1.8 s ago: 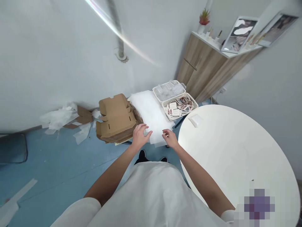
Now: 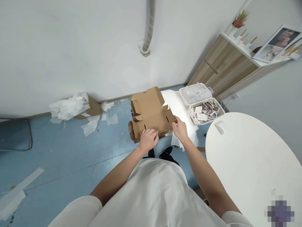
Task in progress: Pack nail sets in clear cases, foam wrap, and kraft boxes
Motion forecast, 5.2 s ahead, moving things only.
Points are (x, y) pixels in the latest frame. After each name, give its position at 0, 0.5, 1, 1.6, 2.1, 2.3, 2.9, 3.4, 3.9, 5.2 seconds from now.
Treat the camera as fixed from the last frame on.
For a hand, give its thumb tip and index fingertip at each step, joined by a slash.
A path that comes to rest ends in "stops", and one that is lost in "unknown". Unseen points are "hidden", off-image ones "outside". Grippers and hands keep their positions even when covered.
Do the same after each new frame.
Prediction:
brown kraft mailer box: (151, 115) (190, 121) (255, 168) (257, 177) (260, 174) (260, 174) (256, 170) (258, 171) (249, 170) (240, 167)
left hand: (157, 135)/(159, 133) (174, 132)/(166, 118) (217, 154)/(215, 151) (226, 160)/(223, 157) (223, 165)/(227, 159) (219, 167)/(225, 167) (224, 165)/(230, 166) (226, 165)/(241, 162) (217, 166)/(233, 163) (217, 156)/(216, 153)
right hand: (174, 123)/(173, 116) (212, 139)/(212, 129) (259, 192)/(251, 183) (251, 201)/(242, 194) (253, 198)/(259, 203) (261, 196)/(261, 197) (258, 181)/(255, 177) (258, 182)/(251, 178) (225, 183)/(240, 175) (215, 175)/(232, 171)

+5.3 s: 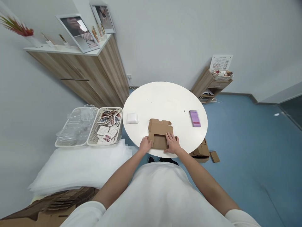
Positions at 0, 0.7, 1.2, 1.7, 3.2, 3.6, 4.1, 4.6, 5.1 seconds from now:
brown kraft mailer box: (160, 134) (162, 133) (167, 128) (169, 127) (171, 123) stops
left hand: (150, 141)/(149, 139) (152, 143)/(152, 139) (166, 144)/(159, 127) (169, 141)/(160, 126) (167, 136)/(163, 131) (167, 137)/(160, 132) (141, 131)/(138, 131) (127, 121)/(126, 121) (129, 121)/(130, 121)
right hand: (164, 152)/(165, 134) (169, 150)/(168, 132) (174, 144)/(172, 128) (185, 130)/(184, 128) (179, 135)/(180, 131) (179, 136)/(181, 130) (167, 133)/(167, 130) (139, 120)/(140, 121) (138, 120)/(140, 120)

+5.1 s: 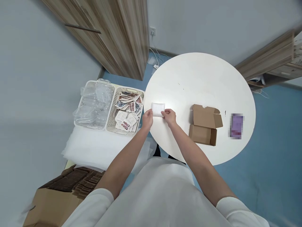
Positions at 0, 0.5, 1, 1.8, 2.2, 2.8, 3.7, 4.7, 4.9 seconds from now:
brown kraft mailer box: (204, 126) (204, 126) (204, 126) (204, 126) (204, 126) (196, 129) (196, 128) (193, 138) (192, 138)
white foam-wrapped packet: (158, 110) (178, 122) (196, 128) (190, 127) (183, 127) (183, 127) (183, 127) (183, 127) hidden
left hand: (151, 112)/(152, 110) (175, 128)/(173, 124) (203, 138)/(199, 133) (201, 142)/(201, 144) (198, 134)/(194, 130) (187, 129)/(187, 131) (180, 115)/(185, 115) (185, 129)/(184, 126) (186, 137)/(184, 129)
right hand: (162, 112)/(164, 112) (187, 129)/(188, 126) (210, 139)/(210, 136) (205, 140)/(204, 140) (221, 133)/(219, 127) (214, 131)/(205, 132) (228, 129)/(212, 125) (220, 140)/(210, 132) (212, 144)/(206, 135)

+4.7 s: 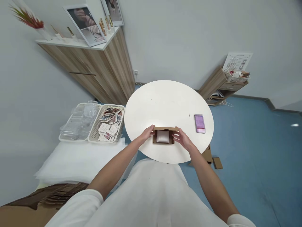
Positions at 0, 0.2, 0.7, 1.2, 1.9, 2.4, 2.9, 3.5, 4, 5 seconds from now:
brown kraft mailer box: (164, 135) (163, 136) (163, 138) (163, 137) (164, 135) (165, 132) (164, 133) (165, 136) (171, 142) (214, 157)
left hand: (153, 126)/(155, 127) (155, 133)/(156, 130) (158, 148)/(158, 141) (155, 147)/(152, 136) (155, 135)/(156, 133) (155, 132)/(157, 129) (154, 129)/(154, 127) (155, 137)/(155, 131) (164, 145)/(160, 138) (213, 161)/(206, 146)
right hand: (180, 130)/(175, 128) (176, 135)/(174, 131) (168, 150)/(170, 141) (171, 148)/(174, 139) (177, 135)/(174, 133) (176, 128)/(175, 134) (175, 132)/(173, 130) (175, 140)/(175, 133) (179, 147)/(184, 140) (225, 163)/(227, 159)

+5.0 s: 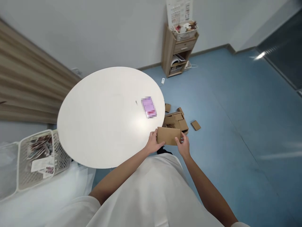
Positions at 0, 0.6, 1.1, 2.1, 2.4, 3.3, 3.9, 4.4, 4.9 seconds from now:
brown kraft mailer box: (168, 136) (189, 123) (179, 128) hidden hidden hidden hidden hidden hidden
card of dark red press-on nails: hidden hidden hidden hidden hidden (32, 178) (33, 169) (19, 177) (41, 183)
left hand: (164, 142)/(158, 129) (182, 133)/(182, 120) (141, 143)/(142, 137) (79, 183)/(81, 177) (62, 199)/(63, 192) (29, 183)/(29, 179) (33, 173)/(29, 167) (17, 184)/(19, 181) (42, 190)/(52, 185)
right hand: (176, 138)/(180, 132) (190, 139)/(197, 135) (170, 139)/(171, 135) (95, 161)/(99, 158) (79, 172)/(80, 168) (37, 173)/(42, 166) (38, 169)/(40, 163) (26, 177)/(20, 172) (32, 189)/(45, 178)

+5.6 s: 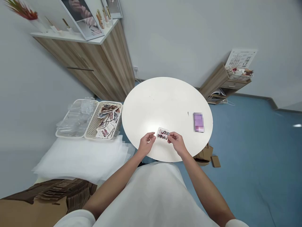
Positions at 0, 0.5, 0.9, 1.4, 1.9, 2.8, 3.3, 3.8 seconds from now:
card of dark red press-on nails: (163, 134) (168, 131) (167, 131) (160, 130) (154, 131) (134, 132) (134, 131) (130, 124)
left hand: (155, 137)/(155, 134) (163, 131)/(163, 131) (162, 128)/(162, 126) (156, 128)/(158, 126) (148, 130)/(149, 127) (131, 135)/(131, 129) (131, 137)/(130, 130) (128, 130)/(127, 124)
right hand: (168, 136)/(168, 137) (174, 133)/(173, 132) (173, 129)/(173, 131) (166, 133)/(167, 125) (157, 137)/(159, 126) (138, 136)/(138, 126) (136, 137)/(140, 129) (132, 129)/(137, 123)

